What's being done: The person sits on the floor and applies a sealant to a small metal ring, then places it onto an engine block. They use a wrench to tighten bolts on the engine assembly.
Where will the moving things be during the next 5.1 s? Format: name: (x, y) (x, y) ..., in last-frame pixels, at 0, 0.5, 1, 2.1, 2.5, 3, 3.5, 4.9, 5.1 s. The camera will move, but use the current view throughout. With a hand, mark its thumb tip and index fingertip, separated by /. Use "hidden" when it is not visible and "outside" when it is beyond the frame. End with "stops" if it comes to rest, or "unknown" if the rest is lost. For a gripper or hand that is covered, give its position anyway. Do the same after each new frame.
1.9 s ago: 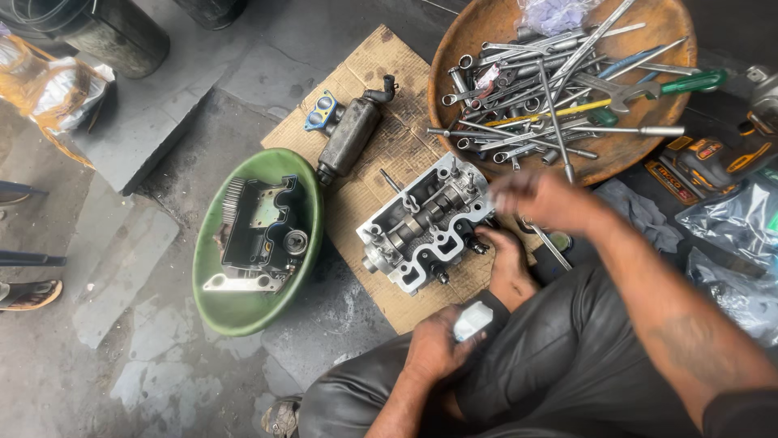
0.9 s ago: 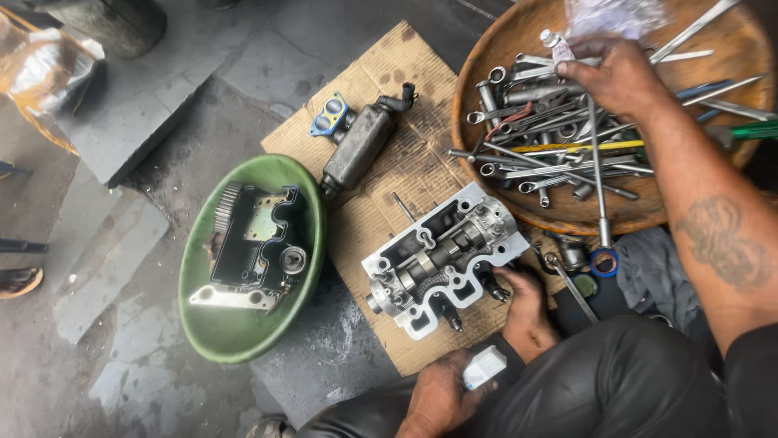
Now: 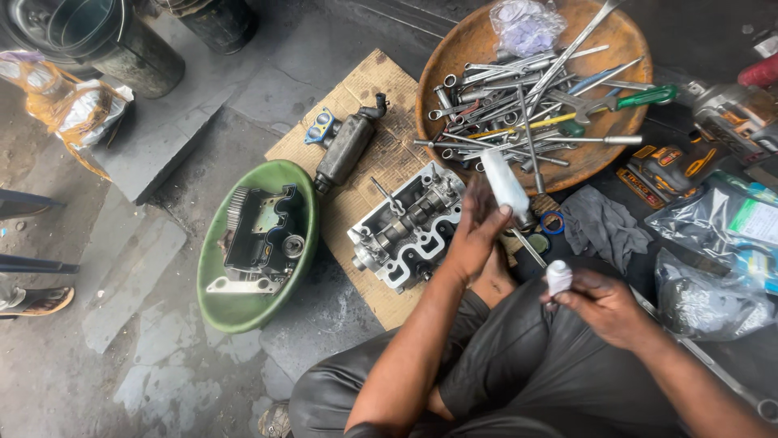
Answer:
small white and blue carton: (503, 183) (469, 150) stops
white sealant tube: (559, 281) (464, 321) (451, 340) (448, 334) (443, 336) (444, 327) (449, 334) (437, 333) (446, 348)
tiny white tube cap: (558, 268) (444, 308) (428, 327) (410, 326) (408, 322) (412, 315) (414, 324) (411, 328) (421, 335)
left hand: (503, 215)/(477, 182) (444, 310)/(451, 300) (420, 327)/(424, 316) (417, 333)/(413, 316) (410, 328)/(410, 311) (409, 322)/(415, 308) (409, 327)/(419, 314) (416, 332)/(417, 322) (425, 340)/(430, 328)
right hand: (561, 296)/(550, 280) (480, 336)/(470, 330) (457, 362)/(465, 361) (454, 350)/(470, 344) (459, 350)/(462, 353) (470, 335)/(466, 344) (468, 345)/(472, 347) (443, 348)/(447, 339) (449, 365)/(446, 361)

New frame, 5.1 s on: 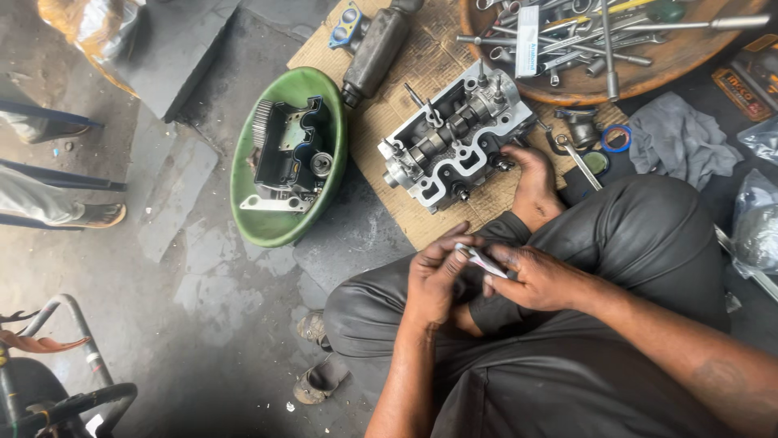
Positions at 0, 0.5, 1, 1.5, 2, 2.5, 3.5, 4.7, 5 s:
white sealant tube: (486, 262) (494, 259) (478, 256) (497, 276) (490, 275) (498, 279) (508, 275) (504, 245) (468, 230)
tiny white tube cap: (461, 247) (474, 250) (474, 258) (475, 266) hidden hidden (446, 242) (430, 224) (430, 224)
left hand: (466, 251)/(472, 239) (480, 256)/(484, 245) (465, 250)/(461, 252) (472, 279)/(456, 276) (469, 261)/(466, 292) (474, 274)/(462, 283) (441, 257)/(437, 248) (485, 272)/(484, 243) (485, 242)/(484, 227)
right hand: (489, 277)/(486, 274) (480, 271)/(470, 257) (480, 258)/(475, 235) (489, 293)/(490, 291) (495, 278)/(486, 263) (488, 286)/(486, 271) (494, 288)/(485, 274) (495, 259)/(476, 242) (544, 207)/(534, 179)

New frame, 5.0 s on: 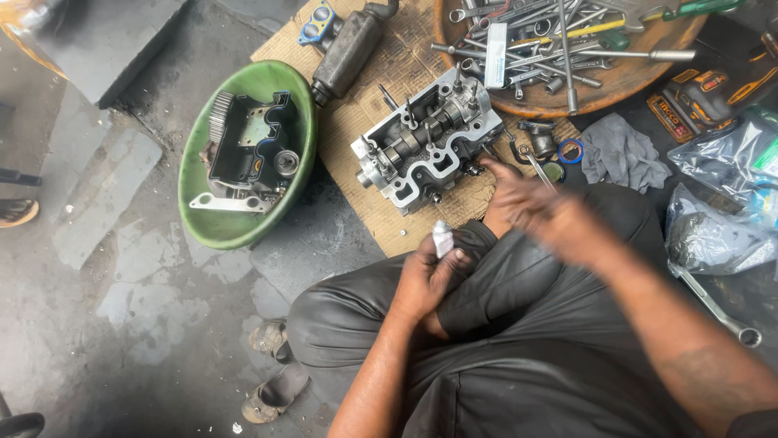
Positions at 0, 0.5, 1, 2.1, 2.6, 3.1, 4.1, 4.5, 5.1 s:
white sealant tube: (442, 242) (434, 231) (450, 234) (411, 267) (416, 259) stops
blue and orange seal ring: (569, 151) (564, 155) (612, 148) (447, 231) stops
left hand: (459, 254)/(458, 239) (445, 241)/(433, 217) (454, 249)/(444, 232) (417, 283)/(397, 278) (420, 277)/(401, 271) (420, 276)/(404, 271) (417, 273)/(400, 278) stops
right hand: (514, 221)/(504, 194) (570, 173)/(572, 159) (621, 157)/(620, 156) (463, 264)/(439, 245) (464, 270)/(438, 243) (462, 267)/(440, 240) (451, 287)/(441, 232) (452, 294)/(441, 228) (455, 298)/(442, 231)

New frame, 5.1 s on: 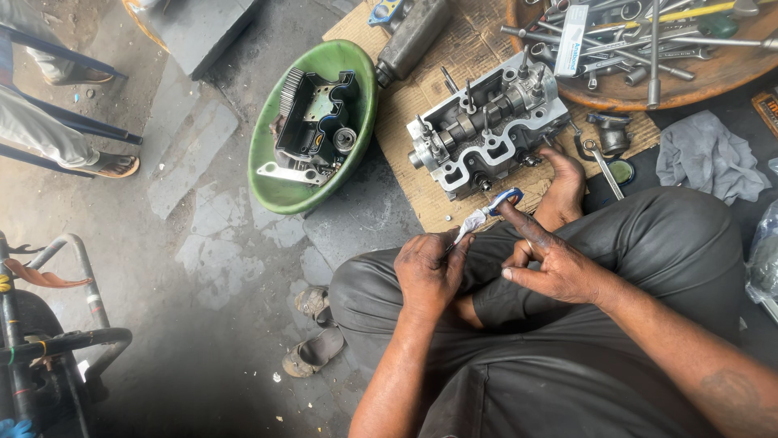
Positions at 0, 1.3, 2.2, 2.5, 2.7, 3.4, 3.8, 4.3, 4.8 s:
white sealant tube: (472, 224) (470, 241) (449, 237) (462, 239) (463, 239) (450, 245) (431, 238) (417, 231) (413, 219)
blue and orange seal ring: (507, 201) (496, 204) (482, 236) (486, 239) (485, 238) (491, 229) (489, 228) (501, 234) (528, 216)
left hand: (470, 241)/(454, 241) (466, 255)/(453, 246) (445, 245)/(438, 236) (459, 247)/(453, 241) (459, 245)/(453, 242) (451, 250)/(442, 250) (429, 244)/(415, 237) (403, 233)/(408, 227) (403, 225)/(393, 208)
right hand: (508, 276)/(503, 205) (522, 281)/(497, 200) (532, 271)/(487, 236) (533, 274)/(489, 239) (535, 273)/(494, 238) (540, 261)/(491, 232) (540, 271)/(487, 236) (525, 291)/(493, 243) (572, 284)/(531, 213)

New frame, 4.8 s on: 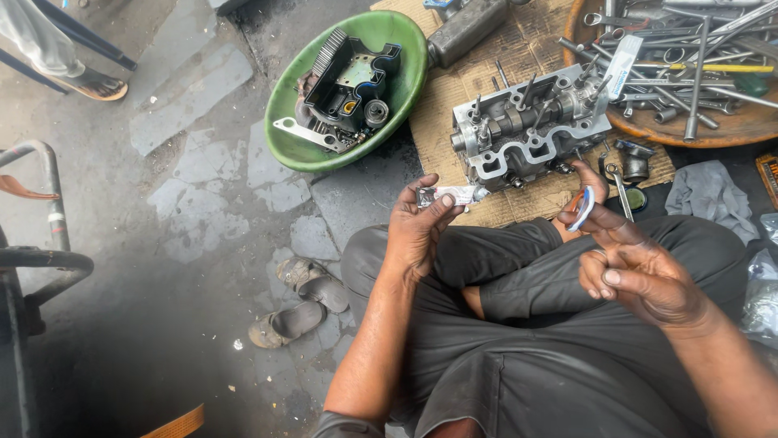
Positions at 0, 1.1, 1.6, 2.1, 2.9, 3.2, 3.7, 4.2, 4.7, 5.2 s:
white sealant tube: (453, 195) (521, 225) (526, 223) (523, 219) (428, 182) (432, 191) (428, 190) stops
blue and orange seal ring: (581, 208) (577, 194) (577, 191) (583, 193) (618, 183) (613, 184) (586, 181) (548, 209) (542, 209) (542, 223)
left hand: (445, 198)/(434, 181) (514, 236)/(485, 239) (514, 237)/(492, 241) (503, 233)/(482, 233) (417, 176)/(418, 176) (423, 184)/(427, 181) (420, 180)/(418, 171) (522, 226)/(535, 210) (521, 239)/(540, 212) (521, 250)/(541, 226)
right hand: (613, 278)/(583, 207) (672, 265)/(576, 185) (673, 268)/(578, 187) (691, 267)/(585, 185) (727, 254)/(626, 177) (718, 242)/(620, 180) (675, 226)/(588, 176) (592, 241)/(557, 217) (575, 249)/(552, 212) (580, 255)/(550, 218)

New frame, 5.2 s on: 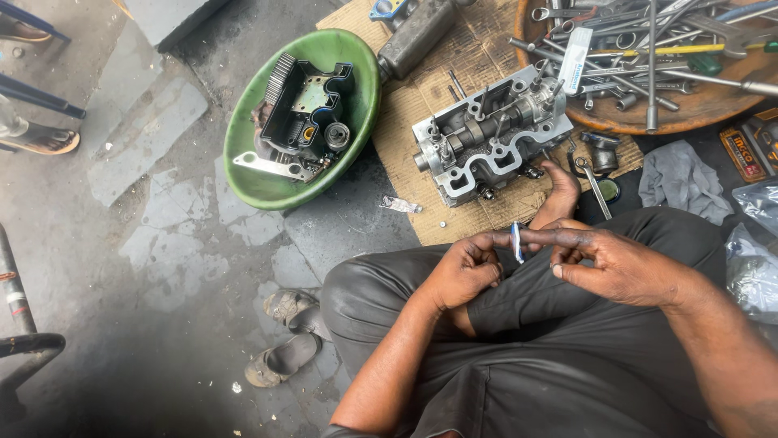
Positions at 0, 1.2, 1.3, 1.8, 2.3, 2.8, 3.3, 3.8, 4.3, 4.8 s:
blue and orange seal ring: (517, 242) (519, 274) (521, 276) (527, 279) (533, 288) (540, 294) (545, 299) (540, 299) (533, 285) (538, 285)
left hand: (499, 270)/(516, 243) (496, 305)/(523, 269) (496, 308)/(523, 270) (499, 315)/(525, 277) (501, 325)/(534, 290) (499, 329)/(539, 304) (501, 334)/(546, 311) (500, 335)/(545, 311) (511, 316)/(539, 298) (506, 318)/(543, 299)
right hand: (557, 273)/(523, 237) (538, 335)/(527, 290) (537, 337)/(526, 290) (555, 346)/(527, 286) (606, 319)/(538, 271) (607, 306)/(535, 266) (653, 327)/(553, 274) (635, 366)/(543, 292) (635, 391)/(579, 316) (639, 365)/(563, 287)

